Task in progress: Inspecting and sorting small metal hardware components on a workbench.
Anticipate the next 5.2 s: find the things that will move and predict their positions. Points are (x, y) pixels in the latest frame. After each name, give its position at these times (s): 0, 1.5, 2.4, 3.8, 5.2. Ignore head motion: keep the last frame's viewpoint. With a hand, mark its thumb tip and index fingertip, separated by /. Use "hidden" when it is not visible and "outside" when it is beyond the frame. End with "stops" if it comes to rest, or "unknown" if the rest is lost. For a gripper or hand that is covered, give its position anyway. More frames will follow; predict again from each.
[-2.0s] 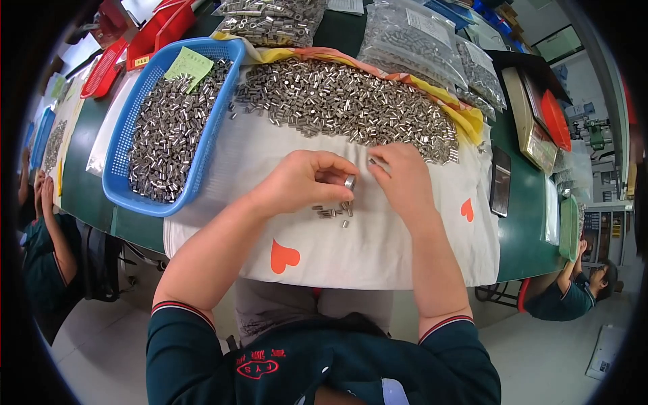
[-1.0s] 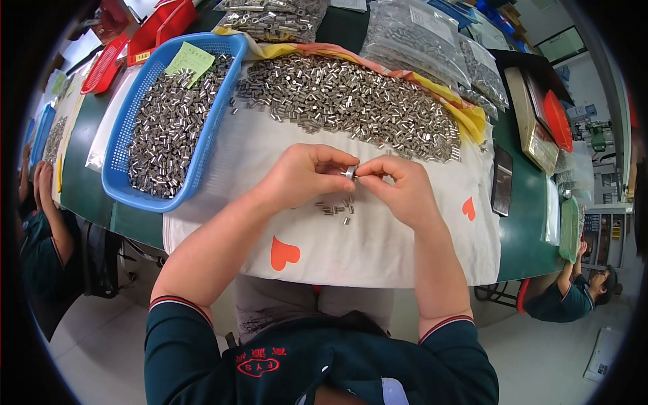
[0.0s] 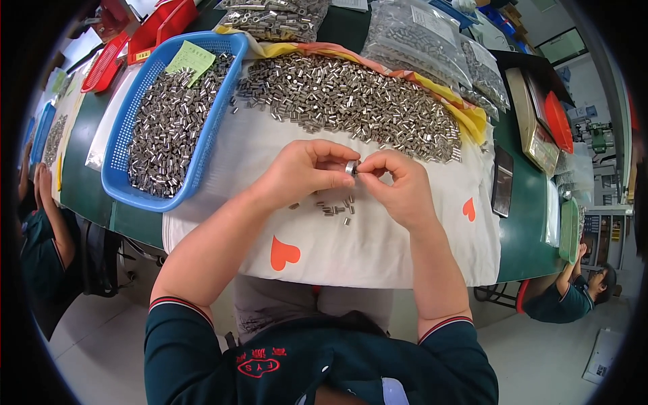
round steel ring gauge: (351, 168) (351, 164) (344, 165) (456, 219) (464, 226)
left hand: (350, 179)/(354, 159) (347, 175)/(354, 153) (344, 177)/(347, 156) (458, 220)/(455, 215) (456, 233)/(468, 223)
right hand: (363, 176)/(363, 168) (365, 174)/(366, 167) (359, 174)/(364, 170) (477, 218)/(459, 195) (477, 210)/(459, 198)

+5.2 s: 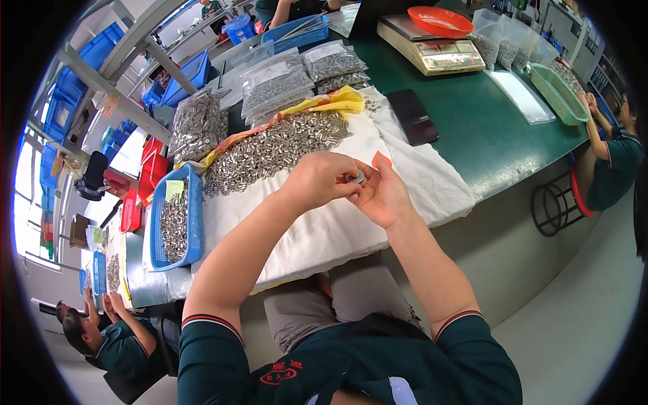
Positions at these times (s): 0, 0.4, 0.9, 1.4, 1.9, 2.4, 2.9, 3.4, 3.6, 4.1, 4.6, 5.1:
round steel ring gauge: (356, 177) (339, 162) (351, 168) (308, 160) (238, 196) (290, 210) (261, 190) (272, 211) (265, 193) (269, 190) (277, 200) (272, 196)
small metal sleeve: hidden hidden hidden (367, 151) (380, 105) hidden hidden hidden hidden hidden hidden hidden
small metal sleeve: hidden hidden hidden hidden hidden hidden (275, 176) (271, 181) (268, 192) (267, 190) hidden hidden
left hand: (354, 187)/(358, 173) (340, 172)/(340, 153) (349, 179)/(350, 158) (311, 169)/(310, 151) (239, 202)/(237, 185) (287, 220)/(291, 201) (261, 201)/(264, 185) (270, 218)/(277, 202) (262, 201)/(267, 185) (267, 199)/(270, 184) (275, 209)/(281, 194) (272, 205)/(276, 189)
right hand: (381, 156)/(350, 162) (357, 161)/(343, 162) (359, 167)/(357, 163) (372, 149)/(373, 148) (381, 98)/(384, 94) (301, 170)/(305, 169) (276, 177)/(277, 174) (273, 182)/(272, 179) (272, 191)/(269, 187) (271, 192)/(268, 187) (283, 176)/(282, 171) (291, 176)/(288, 173)

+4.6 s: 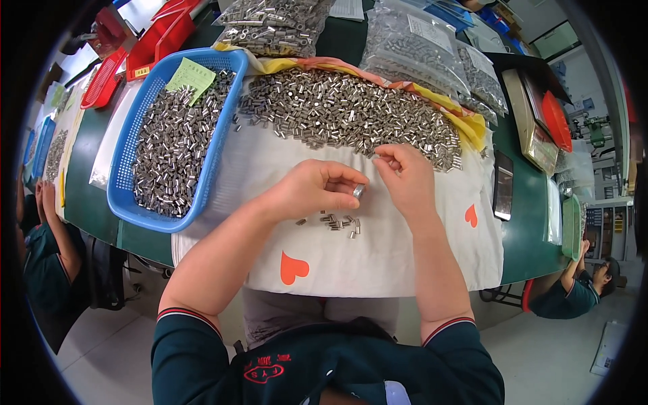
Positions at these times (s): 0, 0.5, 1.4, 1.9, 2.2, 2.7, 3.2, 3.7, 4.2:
round steel ring gauge: (358, 191) (352, 180) (352, 172) (360, 193) (359, 195) (351, 173) (352, 181) (357, 186) (351, 172)
small metal sleeve: hidden (365, 162) (365, 162) (365, 162) (362, 167) (358, 175) (361, 179) hidden hidden
left hand: (354, 204)/(364, 185) (348, 193)/(360, 173) (349, 185)/(357, 162) (355, 203)/(363, 181) (353, 206)/(363, 185) (349, 184)/(354, 162) (351, 194)/(357, 174) (354, 202)/(363, 183) (349, 183)/(354, 162)
right hand: (376, 162)/(377, 155) (377, 162)/(374, 156) (363, 179)/(363, 174) (378, 168)/(378, 165) (367, 164)/(372, 163) (362, 181)/(362, 174) (366, 179)/(365, 170) (375, 153)/(375, 148) (361, 179)/(362, 173)

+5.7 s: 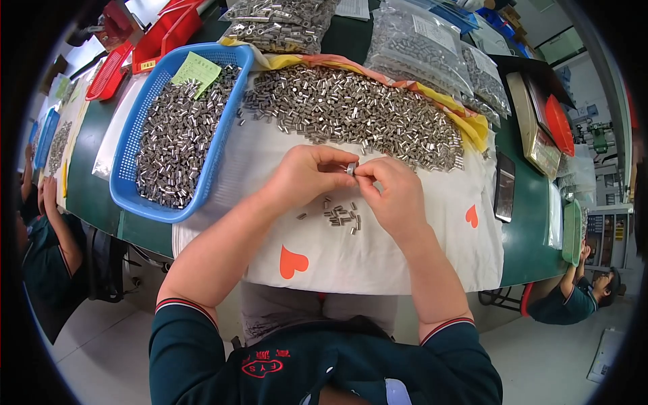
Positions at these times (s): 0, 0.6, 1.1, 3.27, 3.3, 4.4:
round steel ring gauge: (351, 169) (364, 200) (357, 164) (353, 168) (353, 167) hidden
left hand: (349, 181)/(354, 159) (357, 212)/(367, 191) (352, 177)/(358, 156) stops
right hand: (362, 175)/(364, 171) (369, 155)/(370, 153) (372, 169)/(373, 165) (364, 175)/(365, 168) (365, 176)/(366, 169) (363, 181)/(367, 171)

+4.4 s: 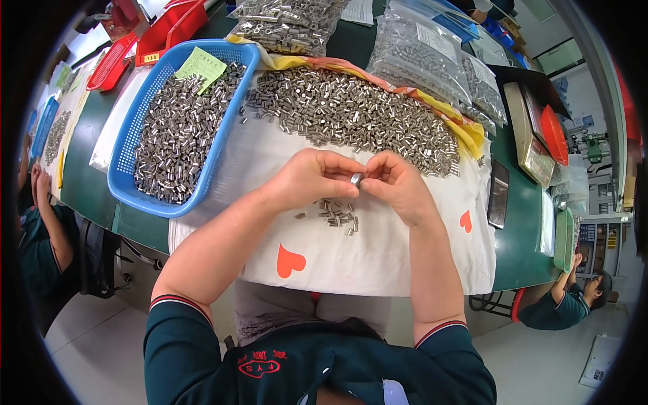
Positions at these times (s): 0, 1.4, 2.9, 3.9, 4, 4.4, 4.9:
round steel ring gauge: hidden (381, 175) (361, 194) (356, 179) (356, 185) (345, 186) (336, 218)
right hand: (363, 182)/(367, 172) (393, 164)/(392, 156) (374, 155)/(375, 150) (364, 184)/(367, 178) (364, 187)/(368, 176) (380, 155)/(376, 155) (344, 183)/(327, 179)

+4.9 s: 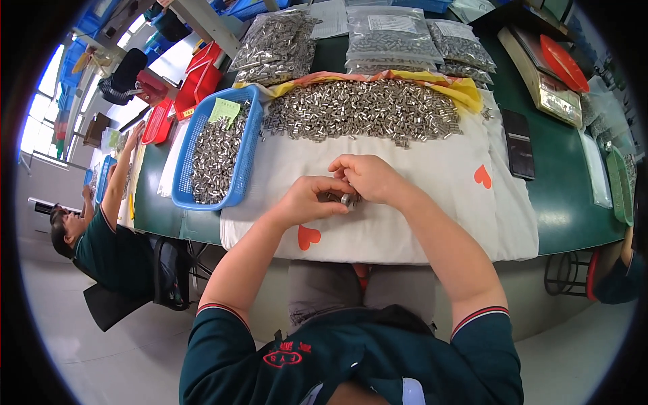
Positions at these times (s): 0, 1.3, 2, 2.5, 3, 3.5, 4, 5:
round steel ring gauge: (346, 199) (357, 211) (356, 212) (351, 213) (354, 215) stops
heap of small metal sleeves: (362, 110) (361, 111) (364, 113) (373, 112) (364, 120) (351, 121) (357, 118) (365, 115)
left hand: (344, 209)/(350, 190) (352, 222)/(360, 203) (351, 223)/(359, 204) (346, 224)/(354, 204) (347, 223)/(356, 204) (351, 225)/(358, 206) (353, 226)/(359, 209) (347, 228)/(355, 210)
right hand: (348, 169)/(335, 169) (273, 142)/(271, 130) (274, 135)/(274, 130) (278, 123)/(276, 117) (319, 118)/(318, 114) (323, 118)/(319, 106) (275, 130)/(276, 125) (302, 149)/(301, 142)

